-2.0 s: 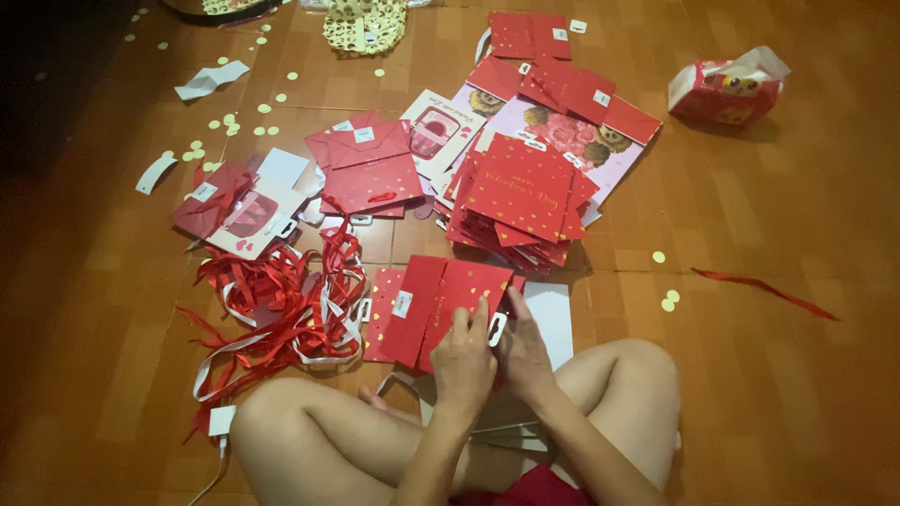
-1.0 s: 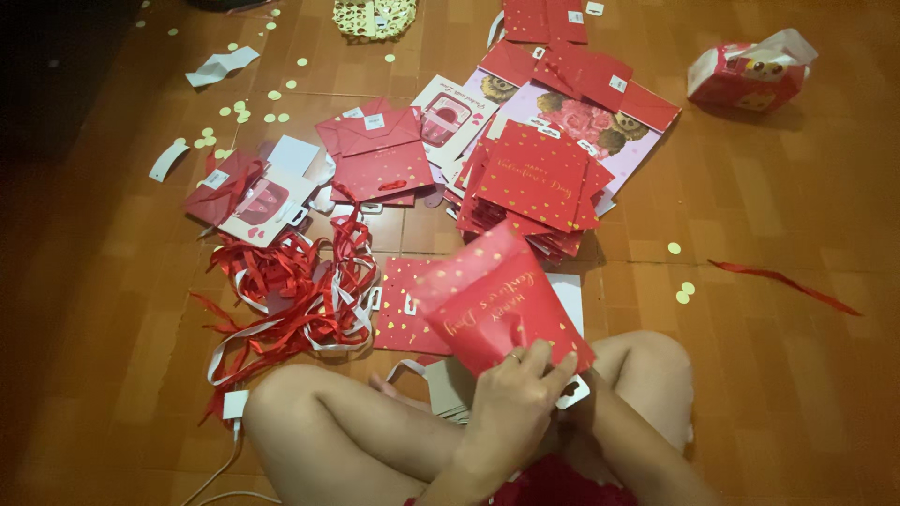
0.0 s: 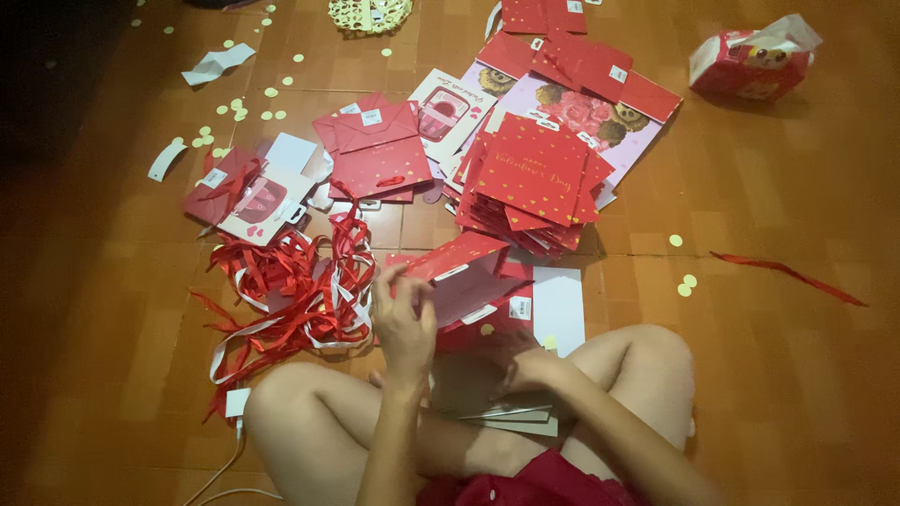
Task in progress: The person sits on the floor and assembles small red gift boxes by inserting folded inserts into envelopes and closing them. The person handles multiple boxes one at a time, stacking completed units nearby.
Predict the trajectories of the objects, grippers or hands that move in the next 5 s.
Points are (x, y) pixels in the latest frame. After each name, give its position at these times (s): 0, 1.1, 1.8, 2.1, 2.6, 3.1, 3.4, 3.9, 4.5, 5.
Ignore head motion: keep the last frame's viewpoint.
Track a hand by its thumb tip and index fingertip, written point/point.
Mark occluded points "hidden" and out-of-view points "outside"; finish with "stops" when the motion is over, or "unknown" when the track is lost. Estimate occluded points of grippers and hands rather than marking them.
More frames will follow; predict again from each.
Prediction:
red Valentine's gift bag with gold hearts: (457, 285) (445, 274) (488, 294) (522, 296) (514, 298) (509, 296) (505, 297) (506, 297) (514, 298) (495, 274)
grey-and-white cardboard insert: (471, 382) (484, 369) (503, 286) hidden hidden hidden hidden hidden hidden hidden
left hand: (427, 292)/(425, 284) (421, 306)/(397, 270) (446, 326)/(437, 277) (478, 346)/(483, 279) (475, 345)/(476, 280) (473, 350)/(469, 280) (475, 346)/(466, 276) (477, 346)/(470, 278) (478, 337)/(474, 284) (454, 294)/(430, 260)
right hand: (496, 398)/(475, 349) (529, 352)/(512, 337) (553, 302)/(545, 288) (523, 321)/(522, 318) (490, 292)/(488, 290) (485, 292)/(483, 289) (483, 293)/(481, 289) (469, 302)/(468, 297) (469, 306)/(468, 301) (573, 303)/(591, 258)

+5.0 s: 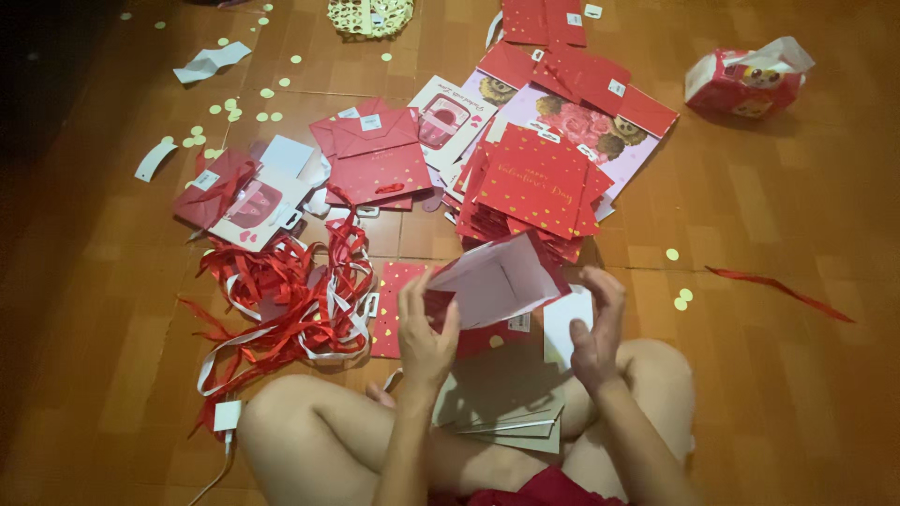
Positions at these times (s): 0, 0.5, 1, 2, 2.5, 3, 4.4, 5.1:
red Valentine's gift bag with gold hearts: (495, 285) (492, 290) (481, 290) (539, 203) (545, 198) stops
red Valentine's gift bag with gold hearts: (481, 336) (481, 336) (481, 336) (481, 336) (481, 336) (474, 313) (489, 307) (482, 328)
left hand: (454, 305)/(430, 270) (460, 321)/(439, 281) (447, 321)/(430, 304) (471, 314)/(460, 299) (501, 374)/(503, 366) (439, 319)/(404, 301) (466, 323)/(472, 317) (511, 355)/(525, 363)
right hand: (575, 317)/(593, 272) (519, 317)/(540, 276) (507, 326)/(512, 308) (577, 258)/(580, 245) (529, 281)/(531, 268) (511, 308)/(527, 289) (503, 351)/(493, 337) (506, 322)/(496, 329)

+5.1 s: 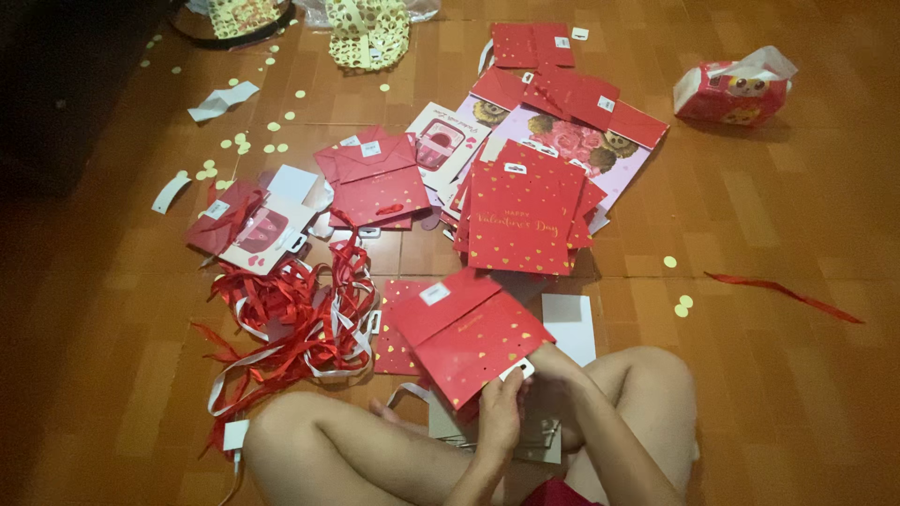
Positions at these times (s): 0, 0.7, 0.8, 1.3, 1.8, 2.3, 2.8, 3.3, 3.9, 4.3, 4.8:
red Valentine's gift bag with gold hearts: (468, 335) (500, 326) (490, 330) (505, 335) (485, 317) (472, 318) (482, 319) (475, 321) (484, 322) (479, 325) (488, 312)
grey-and-white cardboard insert: (453, 415) (453, 415) (453, 415) (453, 415) (453, 415) (453, 415) (453, 415) (483, 408) (485, 403) (509, 387) (455, 332)
left hand: (514, 368)/(529, 376) (551, 394)/(560, 410) (536, 374)/(540, 389) (469, 324)/(440, 287) (455, 340)/(461, 322) (454, 338)/(438, 294) (447, 339)/(443, 301) (440, 336)/(432, 302) (436, 339)/(438, 303) (424, 337)/(425, 301) (446, 343)/(446, 305)
right hand: (510, 336)/(500, 343) (511, 394)/(504, 400) (507, 382)/(501, 387) (503, 364)/(505, 356) (500, 340)/(493, 336) (497, 418)/(480, 359) (501, 434)/(481, 360) (503, 426)/(488, 372) (507, 398)/(497, 375) (586, 365)/(576, 361) (533, 331)/(522, 321)

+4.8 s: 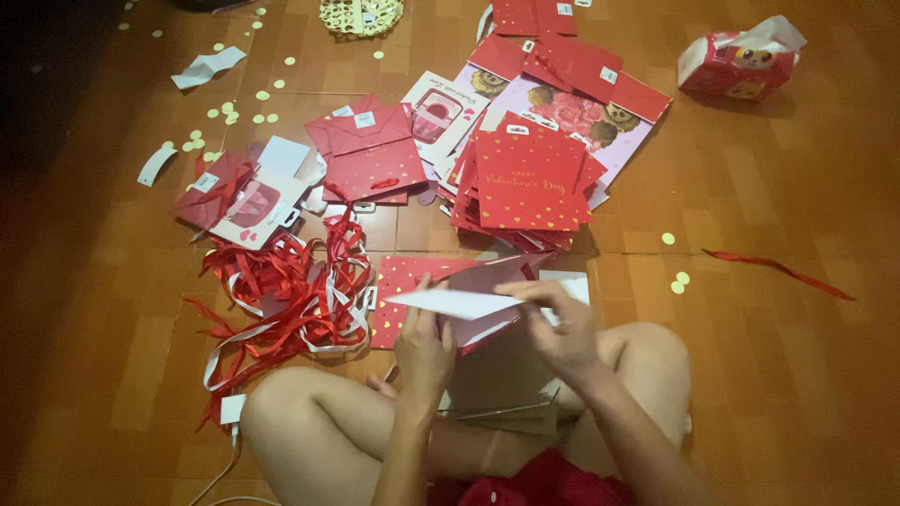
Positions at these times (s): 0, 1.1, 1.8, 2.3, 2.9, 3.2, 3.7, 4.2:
red Valentine's gift bag with gold hearts: (485, 288) (493, 294) (497, 299) (484, 281) (488, 299) (487, 311) (474, 297) (489, 275)
left hand: (442, 319)/(443, 281) (449, 330)/(450, 284) (447, 329)/(440, 282) (440, 303)/(424, 260) (463, 319)/(440, 276) (454, 324)/(444, 281) (444, 319)/(436, 300) (445, 307)/(424, 279)
right hand: (530, 307)/(520, 297) (485, 308)/(484, 300) (485, 314)/(486, 300) (551, 300)/(562, 257) (519, 318)/(538, 275) (532, 287)/(519, 282) (510, 330)/(508, 323) (549, 291)/(542, 287)

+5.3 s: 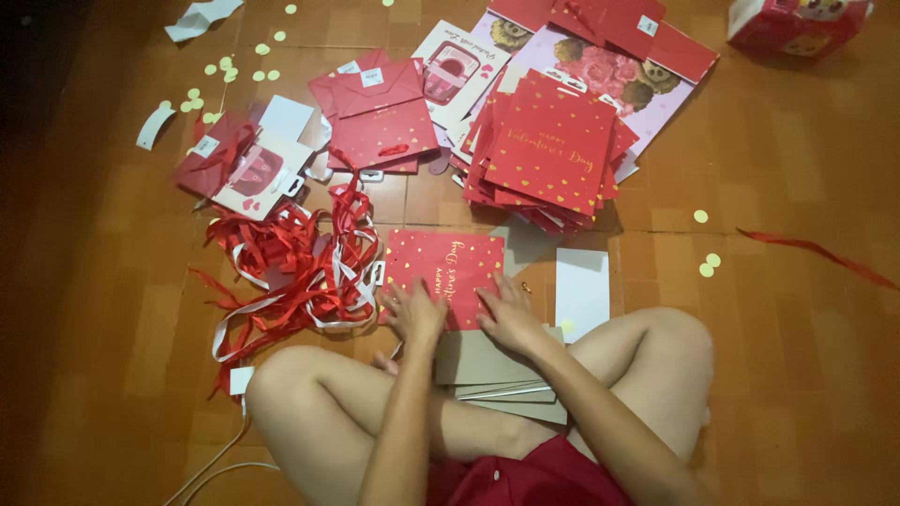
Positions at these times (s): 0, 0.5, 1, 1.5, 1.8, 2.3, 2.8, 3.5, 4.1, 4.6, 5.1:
red Valentine's gift bag with gold hearts: (443, 278) (452, 277) (454, 233) (465, 276) (458, 279) (511, 291) (488, 308) (500, 305) (503, 300) (489, 277) (490, 277)
grey-and-white cardboard insert: (582, 290) (582, 290) (582, 290) (582, 290) (582, 290) (582, 290) (582, 290) (574, 292) (569, 293) (556, 297) (554, 297)
left hand: (446, 297)/(417, 276) (428, 287)/(405, 265) (441, 277)/(439, 267) (478, 302)/(478, 284) (463, 292)/(460, 286) (532, 327)/(532, 323) (461, 281)/(465, 262) (476, 284)/(478, 273) (463, 288)/(458, 275) (469, 296)/(465, 268) (464, 301)/(464, 267)
right hand: (477, 317)/(477, 286) (483, 321)/(483, 285) (498, 286)/(514, 254) (508, 308)/(500, 294) (500, 341)/(489, 327) (494, 301)/(479, 300) (534, 289)/(518, 295) (564, 277)/(615, 257) (556, 284)/(589, 257) (565, 263)/(581, 238) (550, 295)/(581, 269)

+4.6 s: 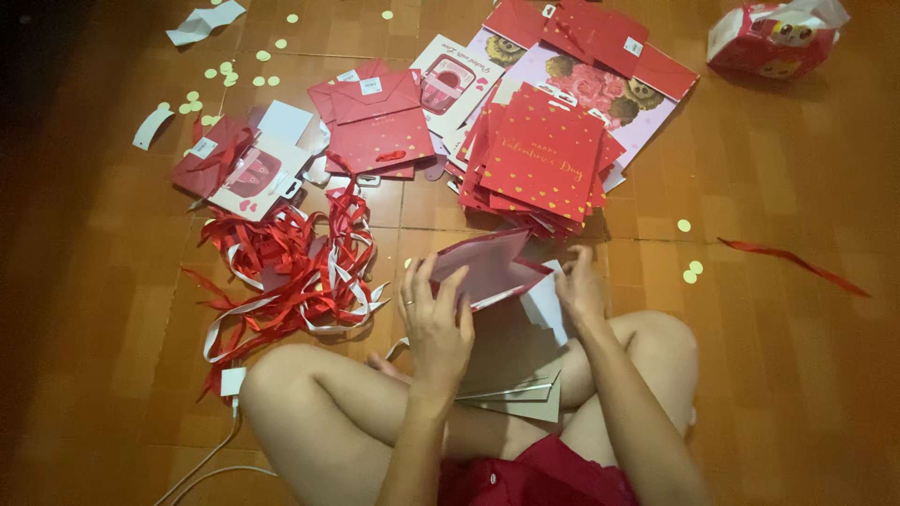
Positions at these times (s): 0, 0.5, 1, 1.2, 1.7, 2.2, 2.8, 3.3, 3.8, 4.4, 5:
red Valentine's gift bag with gold hearts: (485, 275) (486, 276) (489, 275) (490, 272) (474, 261) (476, 284) (487, 288) (511, 289) (491, 280) (494, 276) (499, 278)
grey-and-white cardboard insert: (547, 302) (545, 302) (599, 214) (539, 256) (501, 308) (490, 283) hidden hidden hidden hidden hidden
left hand: (464, 298)/(460, 270) (458, 303)/(459, 269) (462, 307)/(459, 260) (467, 294)/(442, 247) (472, 295)/(474, 281) (446, 312)/(432, 269) (455, 326)/(421, 266) (475, 337)/(465, 271) (458, 322)/(424, 268) (463, 327)/(435, 266) (470, 328)/(449, 262)
right hand: (555, 270)/(571, 246) (540, 301)/(570, 276) (606, 239)/(623, 247) (563, 271)/(586, 273) (521, 292)/(513, 272) (554, 295)/(537, 275) (542, 282)/(534, 265) (502, 277)/(489, 273) (483, 257)/(479, 251) (487, 259)/(481, 248) (473, 257)/(467, 242)

